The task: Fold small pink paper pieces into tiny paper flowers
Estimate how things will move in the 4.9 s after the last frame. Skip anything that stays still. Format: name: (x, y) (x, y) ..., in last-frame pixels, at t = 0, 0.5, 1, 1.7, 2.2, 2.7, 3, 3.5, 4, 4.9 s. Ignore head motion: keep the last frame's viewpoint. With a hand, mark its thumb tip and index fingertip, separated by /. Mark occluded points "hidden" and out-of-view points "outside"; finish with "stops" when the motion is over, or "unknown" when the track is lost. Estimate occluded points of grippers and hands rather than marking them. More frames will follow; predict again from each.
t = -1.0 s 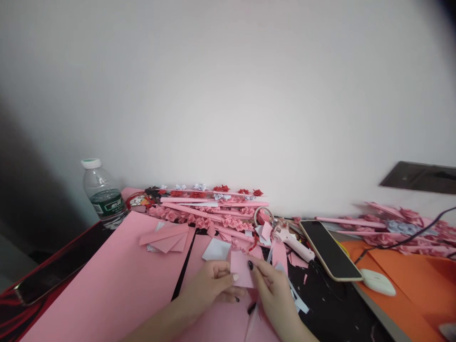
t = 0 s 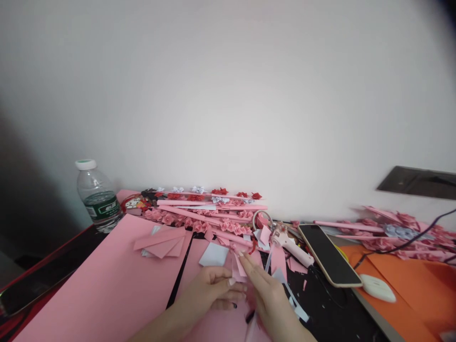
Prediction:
small pink paper square: (239, 269) (235, 270) (234, 269) (236, 270) (239, 271) (236, 277) (236, 279) (235, 279) (243, 283) (246, 292)
left hand: (239, 277)/(236, 284) (239, 276)/(239, 285) (235, 271)/(239, 281) (234, 270)/(239, 282) (237, 280)/(240, 289) (238, 283)/(243, 291) (238, 282)/(243, 290) (239, 282)/(243, 291) (237, 289)/(240, 300) (243, 297)/(240, 306)
right hand: (259, 285)/(240, 256) (256, 286)/(233, 261) (256, 288)/(233, 262) (257, 289)/(235, 260) (256, 283)/(239, 257) (254, 288)/(232, 264) (253, 290)/(231, 265) (255, 291)/(231, 267) (251, 281)/(244, 269) (242, 290)/(259, 300)

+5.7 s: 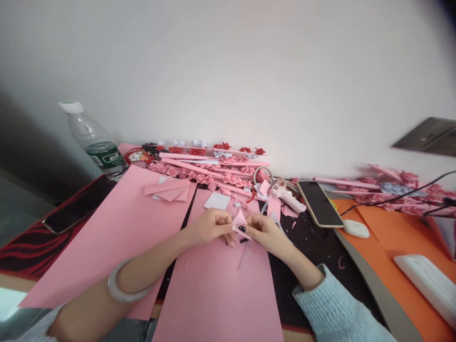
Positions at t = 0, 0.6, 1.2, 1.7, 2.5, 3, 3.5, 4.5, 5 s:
small pink paper square: (240, 224) (243, 248) (237, 219) (239, 217) (239, 226) (240, 226) (238, 231) (240, 221) (238, 223)
left hand: (240, 227)/(232, 234) (241, 248)/(230, 252) (235, 220)/(229, 228) (239, 220)/(238, 221) (238, 226)/(238, 232) (232, 214)/(238, 216) (237, 225)/(237, 225) (232, 220)/(238, 222) (235, 219)/(239, 216)
right hand: (241, 226)/(253, 233) (241, 228)/(254, 237) (242, 229)/(239, 209) (249, 222)/(244, 213) (247, 224)/(238, 220) (252, 222)/(237, 218) (242, 225)/(244, 227) (244, 221)/(246, 224) (247, 222)/(239, 213)

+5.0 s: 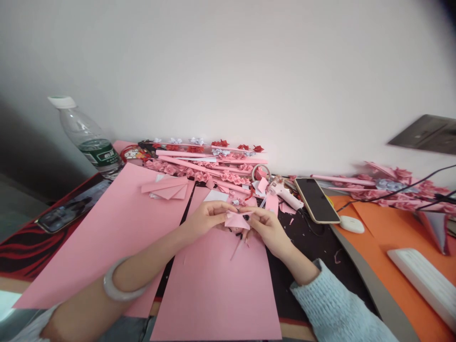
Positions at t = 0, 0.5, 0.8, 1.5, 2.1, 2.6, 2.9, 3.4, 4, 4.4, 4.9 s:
small pink paper square: (237, 220) (238, 223) (236, 222) (236, 222) (236, 223) (236, 228) (237, 237) (238, 231) (238, 229) (238, 226) (238, 218)
left hand: (234, 216)/(237, 213) (234, 219)/(235, 215) (233, 218)/(234, 213) (232, 218)/(235, 214) (230, 220)/(235, 219) (232, 225)/(234, 228) (232, 232)/(231, 236) (236, 229)/(232, 232) (236, 228)/(231, 227) (235, 233)/(240, 220) (232, 216)/(231, 226)
right hand: (245, 219)/(238, 210) (244, 217)/(237, 212) (243, 219)/(236, 213) (246, 218)/(237, 212) (246, 218)/(238, 214) (242, 222)/(237, 224) (240, 227)/(247, 238) (243, 221)/(250, 232) (246, 220)/(252, 230) (243, 221)/(246, 228) (245, 218)/(242, 215)

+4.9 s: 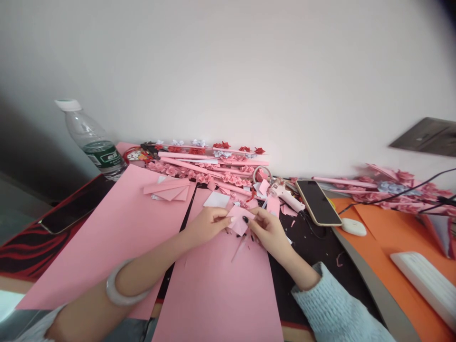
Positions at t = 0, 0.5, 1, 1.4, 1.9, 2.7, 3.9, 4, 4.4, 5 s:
small pink paper square: (239, 220) (238, 218) (240, 223) (237, 224) (237, 228) stops
left hand: (234, 218)/(232, 228) (234, 218)/(240, 211) (233, 217)/(236, 219) (235, 220)/(238, 214) (236, 221)/(239, 223) (239, 224)/(238, 230) stops

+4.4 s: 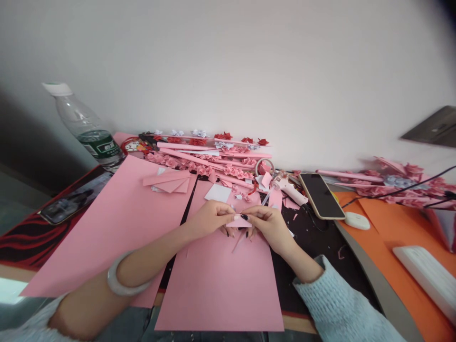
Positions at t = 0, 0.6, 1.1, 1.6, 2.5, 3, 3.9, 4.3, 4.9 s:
small pink paper square: (239, 222) (238, 221) (239, 221) (239, 222) (241, 233) (242, 225) (243, 225) (241, 219) (245, 214)
left hand: (242, 217)/(238, 222) (242, 216)/(237, 222) (240, 217)/(237, 221) (236, 219)/(238, 221) (233, 228)/(236, 233) (239, 225)/(236, 227) (239, 219)/(223, 221) (242, 233)/(245, 209) (240, 219)/(241, 210)
right hand: (245, 216)/(241, 215) (244, 217)/(240, 215) (244, 216)/(241, 215) (244, 216)/(241, 215) (242, 222)/(251, 231) (249, 213)/(260, 225) (246, 218)/(256, 233) (249, 212)/(258, 228) (245, 217)/(247, 218)

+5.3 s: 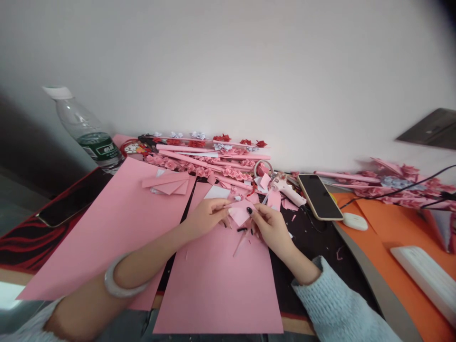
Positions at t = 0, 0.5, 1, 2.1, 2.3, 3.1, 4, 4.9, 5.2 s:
small pink paper square: (240, 213) (241, 216) (242, 218) (242, 213) (244, 207) (246, 203) (246, 205) (250, 219) (248, 220)
left hand: (234, 210)/(235, 215) (234, 211)/(239, 208) (233, 214)/(232, 222) (232, 207)/(238, 205) (230, 207)/(237, 201) (237, 210)/(236, 208) (234, 201)/(235, 219) (245, 219)/(235, 237) (245, 218)/(235, 235)
right hand: (250, 210)/(248, 218) (253, 214)/(246, 209) (247, 218)/(244, 207) (257, 212)/(249, 206) (261, 213)/(251, 203) (258, 206)/(259, 221) (249, 214)/(249, 222) (256, 216)/(258, 234) (253, 215)/(258, 233)

